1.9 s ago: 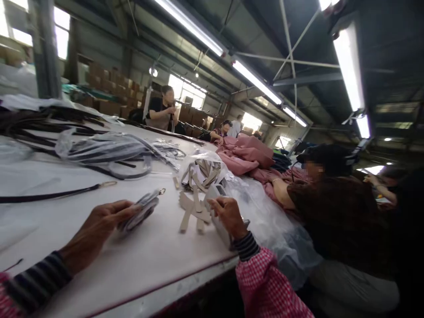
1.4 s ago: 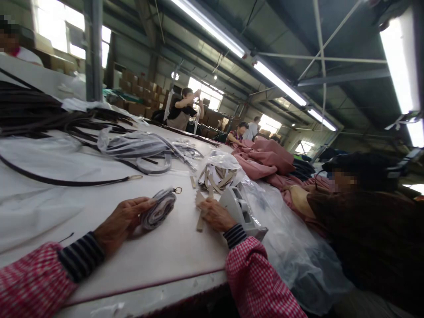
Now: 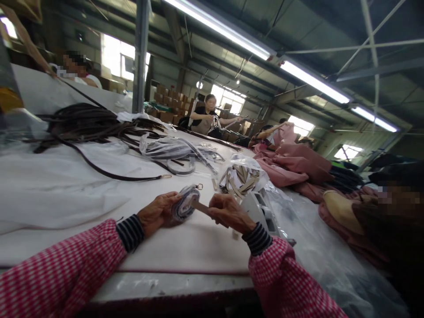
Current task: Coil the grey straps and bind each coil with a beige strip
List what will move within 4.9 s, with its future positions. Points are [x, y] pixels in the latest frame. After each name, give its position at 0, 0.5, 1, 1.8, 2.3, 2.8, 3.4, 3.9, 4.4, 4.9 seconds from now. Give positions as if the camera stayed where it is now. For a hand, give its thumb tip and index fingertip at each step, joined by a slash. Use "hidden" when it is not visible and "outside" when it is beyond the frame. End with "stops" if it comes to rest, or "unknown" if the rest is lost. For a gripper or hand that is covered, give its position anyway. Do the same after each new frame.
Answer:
grey strap in clear sleeve with buckle: [185, 203] [185, 203] [193, 213] [191, 222] [188, 218] [190, 224] [187, 217] [189, 218] [189, 218] [185, 225]
beige strip: [201, 208] [195, 212] [192, 227] hidden hidden hidden [190, 219] [189, 217] [190, 217] [191, 221]
left hand: [185, 197]/[190, 197] [187, 198]/[185, 203] [194, 222]/[189, 225] [195, 221]/[196, 217] [193, 229]/[189, 222] [192, 235]/[193, 230] [191, 221]/[189, 224] [189, 226]/[187, 219] [192, 232]/[188, 229] [190, 235]/[194, 225]
right hand: [211, 212]/[212, 213] [202, 204]/[199, 203] [198, 233]/[192, 238] [195, 228]/[196, 232] [191, 225]/[192, 228] [196, 225]/[193, 231] [199, 226]/[191, 221] [193, 231]/[187, 228] [191, 224]/[190, 230] [194, 223]/[189, 228]

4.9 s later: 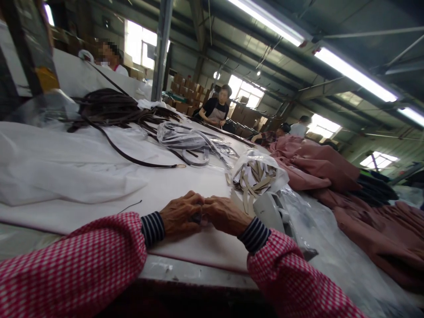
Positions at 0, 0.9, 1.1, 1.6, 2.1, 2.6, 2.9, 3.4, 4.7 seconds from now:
grey strap in clear sleeve with buckle: [199, 216] [209, 210] [208, 209] [214, 215] [219, 219] [214, 207] [212, 202] [213, 201] [210, 207]
beige strip: [206, 212] [207, 219] [206, 216] [210, 220] [217, 226] [214, 209] [212, 204] stops
left hand: [203, 226]/[208, 217] [204, 227]/[203, 220] [206, 225]/[202, 219] [207, 224]/[216, 216] [214, 231]/[218, 225] [214, 211]/[209, 213] [213, 207]/[207, 211] [210, 206]/[207, 209] [211, 200]/[208, 210]
right hand: [208, 215]/[202, 219] [211, 239]/[206, 218] [210, 239]/[207, 216] [325, 245]/[316, 239] [315, 246]/[312, 250] [325, 262]/[324, 269] [310, 273]/[317, 290] [224, 207]/[226, 217] [220, 206]/[221, 205]

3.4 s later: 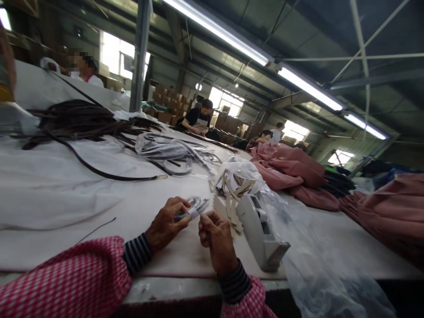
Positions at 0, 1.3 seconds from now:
right hand: [202, 214]/[205, 224] [200, 214]/[201, 212]

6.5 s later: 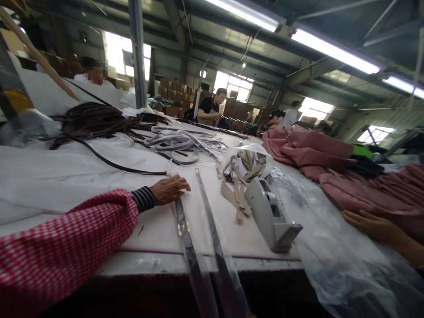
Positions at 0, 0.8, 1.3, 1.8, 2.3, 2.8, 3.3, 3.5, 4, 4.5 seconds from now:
grey strap in clear sleeve with buckle: [192, 256] [256, 258] [256, 272] outside [245, 310] [264, 275] [265, 265] [264, 276] [246, 264] [253, 286]
left hand: [183, 192]/[188, 193] outside [240, 258]/[239, 252] outside/[262, 307] [242, 307]/[220, 288] [257, 275]/[234, 262] [248, 261]/[232, 260] [244, 275]/[229, 271] [223, 274]/[209, 273] outside
right hand: [334, 237]/[313, 247] [363, 239]/[343, 246] unknown

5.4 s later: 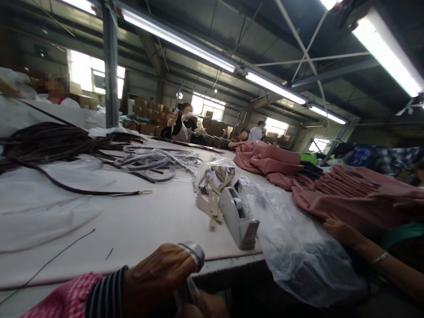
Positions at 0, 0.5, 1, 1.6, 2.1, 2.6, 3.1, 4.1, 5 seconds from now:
grey strap in clear sleeve with buckle: [191, 261] [200, 281] [189, 235] [198, 265] [190, 217] [200, 265] [194, 195] [184, 240] [176, 238]

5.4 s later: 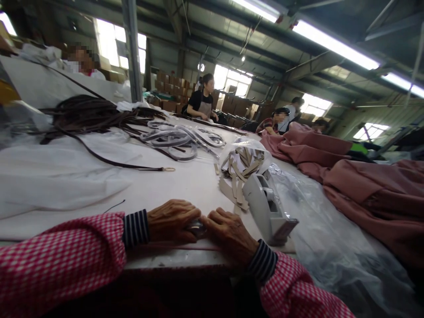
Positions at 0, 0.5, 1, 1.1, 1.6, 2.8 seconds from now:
grey strap in clear sleeve with buckle: [197, 229] [191, 224] [183, 216] [183, 212] [184, 206] [194, 207]
left hand: [199, 241]/[193, 226] [184, 234]/[186, 226] [176, 232]/[195, 212] [180, 229]/[198, 210] [179, 220]/[188, 213] [193, 218]/[191, 219]
right hand: [207, 230]/[198, 219] [205, 228]/[190, 209] [188, 224]/[186, 215] [184, 223]/[182, 212] [188, 218]/[192, 210] [199, 219]/[196, 210]

